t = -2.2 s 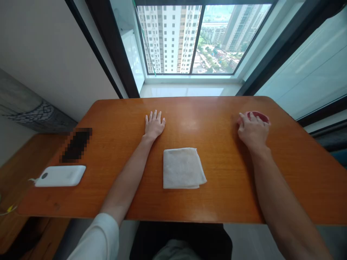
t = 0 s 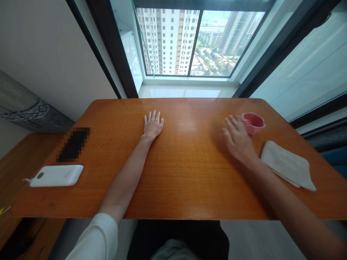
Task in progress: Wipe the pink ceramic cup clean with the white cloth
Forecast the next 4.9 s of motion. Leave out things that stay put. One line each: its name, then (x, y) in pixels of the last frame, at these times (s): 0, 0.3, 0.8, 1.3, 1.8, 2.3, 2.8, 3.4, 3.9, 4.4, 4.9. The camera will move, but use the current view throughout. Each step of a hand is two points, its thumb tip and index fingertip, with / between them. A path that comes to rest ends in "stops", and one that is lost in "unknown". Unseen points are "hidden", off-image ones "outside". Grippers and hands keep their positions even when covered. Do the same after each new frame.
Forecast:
pink faceted ceramic cup: (252, 123) (252, 123) (252, 123) (252, 123) (252, 123) (252, 123) (252, 123) (248, 123) (249, 123) (247, 122) (171, 136)
right hand: (224, 130)/(225, 119) (189, 125)/(191, 116) (189, 125)/(191, 117) (189, 125)/(191, 117) (190, 125)/(191, 118) (190, 126)/(191, 118) (205, 116)/(201, 107) (246, 114)/(248, 112) (246, 114)/(249, 112) (244, 114)/(246, 112) (163, 136)/(162, 128)

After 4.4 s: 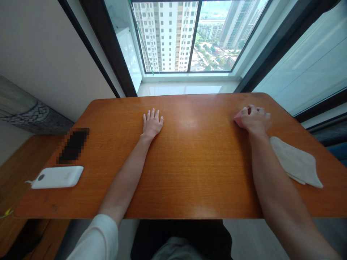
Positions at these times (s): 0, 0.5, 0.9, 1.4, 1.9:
pink faceted ceramic cup: (248, 118) (170, 134) (165, 137) (184, 128) (186, 129)
right hand: (245, 109)/(248, 107) (161, 135)/(160, 127) (156, 138)/(156, 131) (176, 125)/(176, 117) (241, 116)/(246, 106)

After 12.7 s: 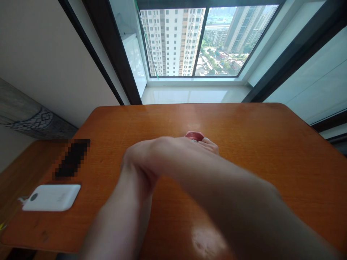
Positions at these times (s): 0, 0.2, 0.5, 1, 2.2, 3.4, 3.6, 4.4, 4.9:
pink faceted ceramic cup: hidden (195, 141) (197, 152) (195, 154) (196, 155) (192, 155) stops
white cloth: hidden (205, 147) (213, 145) (210, 147) (207, 149) (209, 152) (209, 153) (209, 151) (210, 154)

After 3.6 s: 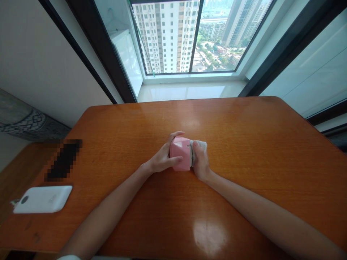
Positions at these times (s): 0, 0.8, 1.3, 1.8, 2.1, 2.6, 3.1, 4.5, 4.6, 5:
left hand: (184, 163)/(183, 133) (186, 174)/(187, 146) (188, 175)/(184, 138) (187, 180)/(184, 137) (185, 168)/(187, 142) (183, 165)/(187, 142) (184, 164)/(189, 142) (187, 171)/(187, 141) (187, 174)/(184, 136) (187, 171)/(187, 140)
right hand: (195, 139)/(188, 153) (196, 137)/(188, 148) (194, 143)/(187, 156) (197, 135)/(187, 147) (198, 133)/(190, 146) (197, 133)/(190, 145) (198, 133)/(191, 146) (196, 134)/(188, 147) (195, 137)/(186, 151) (198, 134)/(191, 147)

